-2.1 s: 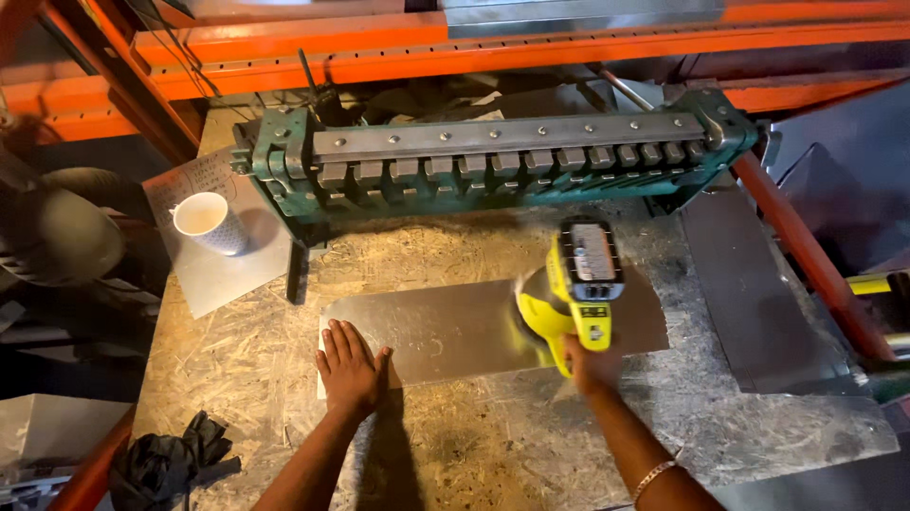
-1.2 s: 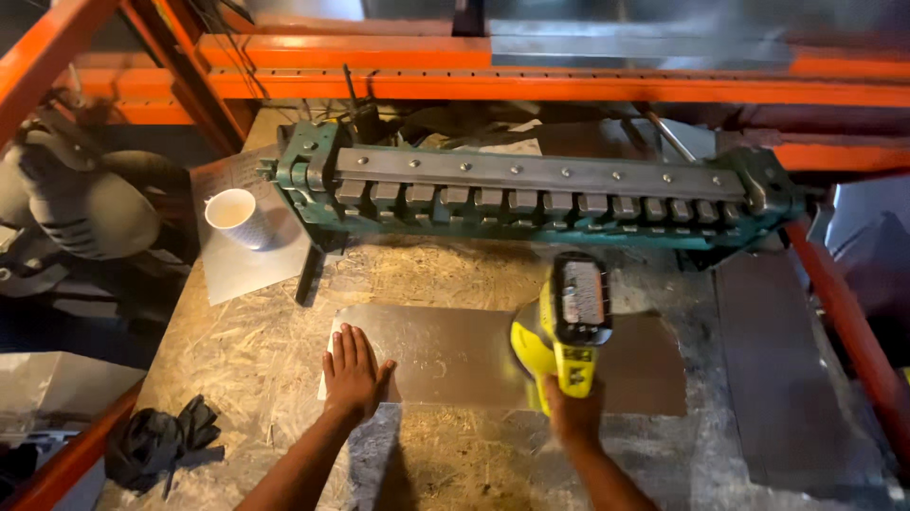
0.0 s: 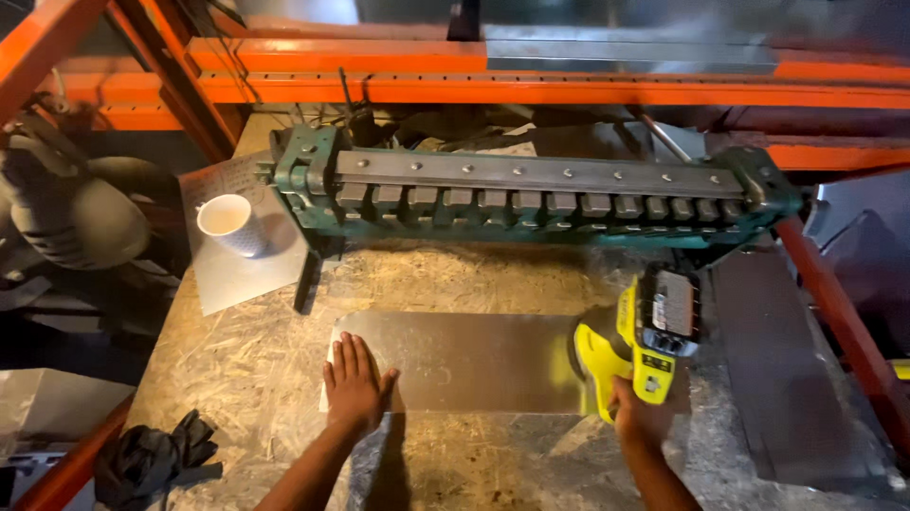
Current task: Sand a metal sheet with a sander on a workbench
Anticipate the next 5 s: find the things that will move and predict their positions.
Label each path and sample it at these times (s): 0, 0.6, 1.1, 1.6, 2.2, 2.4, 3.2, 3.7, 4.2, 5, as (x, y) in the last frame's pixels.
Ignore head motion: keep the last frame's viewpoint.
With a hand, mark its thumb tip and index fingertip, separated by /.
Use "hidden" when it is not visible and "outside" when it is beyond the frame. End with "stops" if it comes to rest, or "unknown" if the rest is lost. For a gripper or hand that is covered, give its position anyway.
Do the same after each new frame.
yellow-green cordless sander: (640, 345) (576, 335) (481, 333) (519, 330) (624, 334) (645, 336) (606, 333) (511, 319) (493, 323) (631, 328)
right hand: (617, 386)/(650, 368) (552, 383)/(557, 389) (475, 388)/(481, 388) (513, 384)/(518, 387) (610, 381)/(608, 390) (620, 371)/(639, 376) (575, 381)/(591, 386) (485, 366)/(516, 363) (485, 372)/(495, 368) (603, 370)/(620, 372)

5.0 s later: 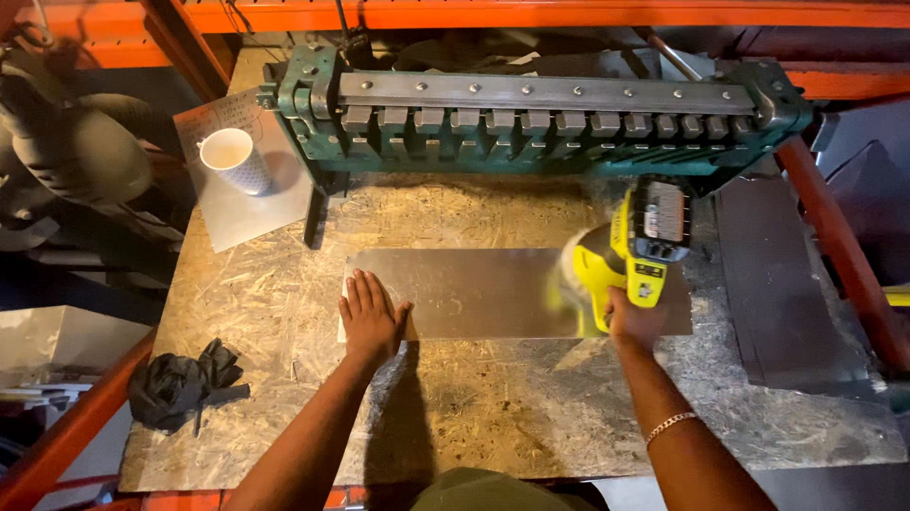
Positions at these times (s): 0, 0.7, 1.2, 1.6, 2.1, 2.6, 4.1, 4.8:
yellow-green cordless sander: (634, 250) (652, 264) (574, 252) (498, 248) (446, 248) (449, 253) (407, 259) (344, 260)
left hand: (410, 303)/(370, 277) (410, 305)/(369, 278) (407, 304)/(368, 280) (407, 305)/(368, 278) (394, 292)/(363, 278) (399, 273)/(373, 266) (424, 306)/(420, 316) (377, 300)/(375, 308)
right hand: (606, 292)/(622, 293) (619, 295)/(661, 285) (543, 299)/(558, 303) (475, 298)/(491, 292) (430, 305)/(437, 295) (437, 313)/(443, 299) (570, 305)/(622, 279) (567, 298)/(621, 278)

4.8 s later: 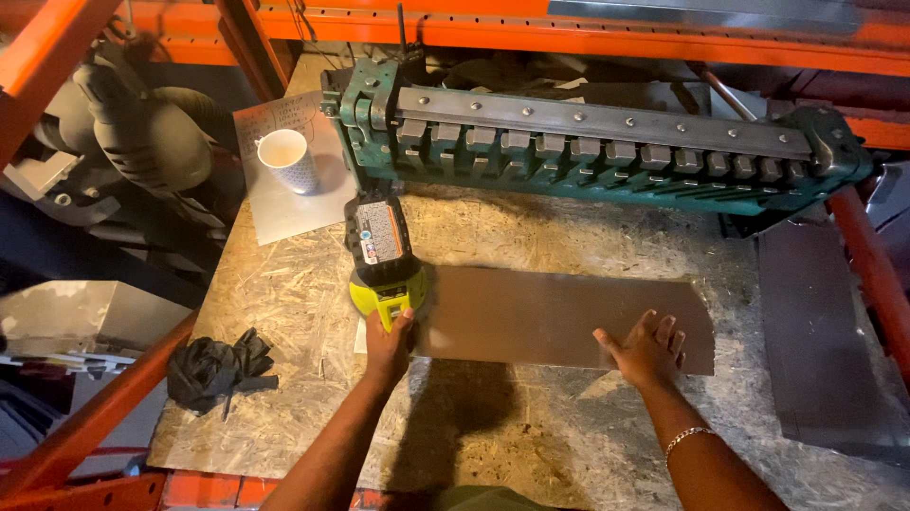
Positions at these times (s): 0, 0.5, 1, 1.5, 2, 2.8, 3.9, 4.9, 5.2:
yellow-green cordless sander: (384, 265) (437, 265) (504, 266) (525, 279) (499, 295) (446, 268) (450, 288) (464, 300) (500, 301)
left hand: (412, 308)/(408, 315) (457, 310)/(447, 314) (524, 316)/(513, 324) (505, 319)/(502, 325) (466, 331)/(465, 338) (446, 317)/(443, 325) (423, 325)/(425, 342) (443, 345)/(443, 350) (472, 338)/(469, 349)

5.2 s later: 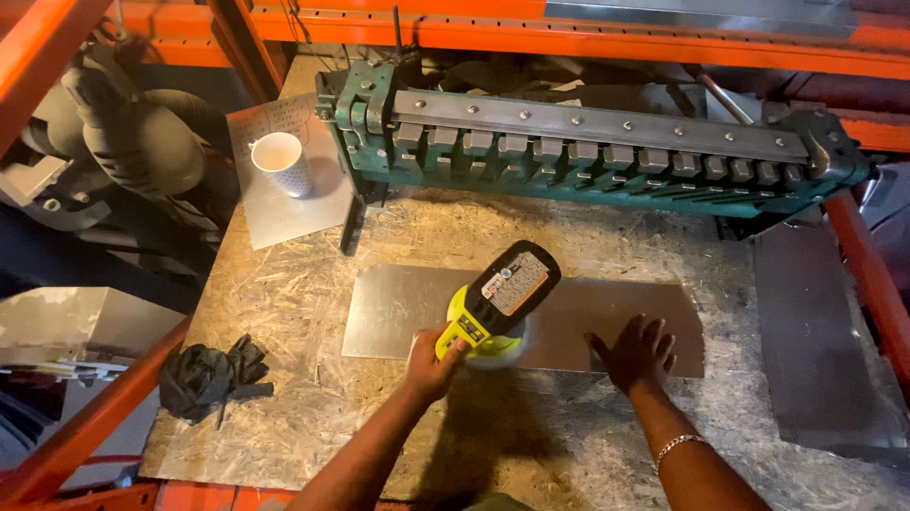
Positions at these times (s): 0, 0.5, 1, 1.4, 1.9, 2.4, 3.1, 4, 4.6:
yellow-green cordless sander: (498, 305) (418, 289) (358, 273) (377, 288) (428, 303) (404, 309) (356, 283) (362, 281) (362, 304)
left hand: (470, 343)/(467, 354) (391, 325)/(393, 341) (349, 313)/(358, 330) (356, 328)/(361, 345) (397, 341)/(399, 356) (369, 348)/(375, 361) (322, 322)/(329, 340) (327, 317)/(335, 337) (321, 343)/(335, 357)

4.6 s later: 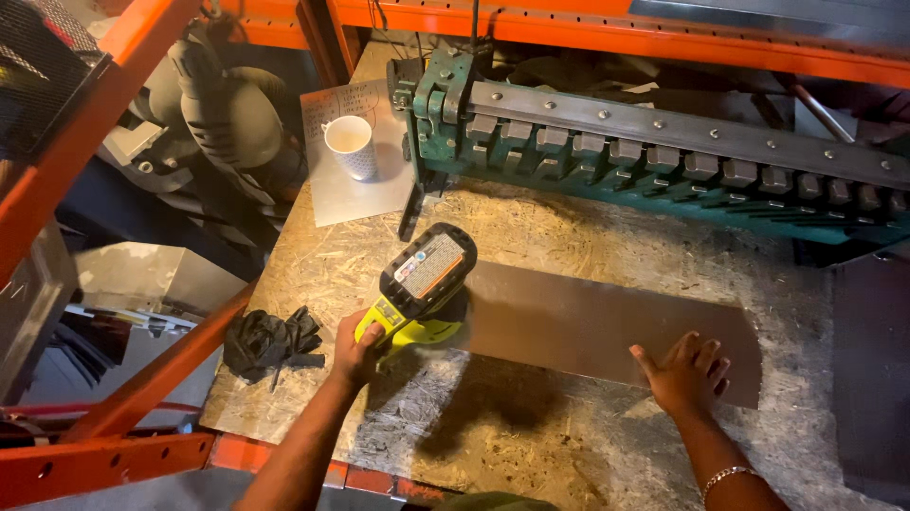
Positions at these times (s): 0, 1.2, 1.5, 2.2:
yellow-green cordless sander: (419, 291) (401, 303) (434, 285) (437, 263)
left hand: (379, 324)/(389, 340) (367, 336)/(371, 345) (400, 317)/(402, 331) (402, 296)/(408, 314)

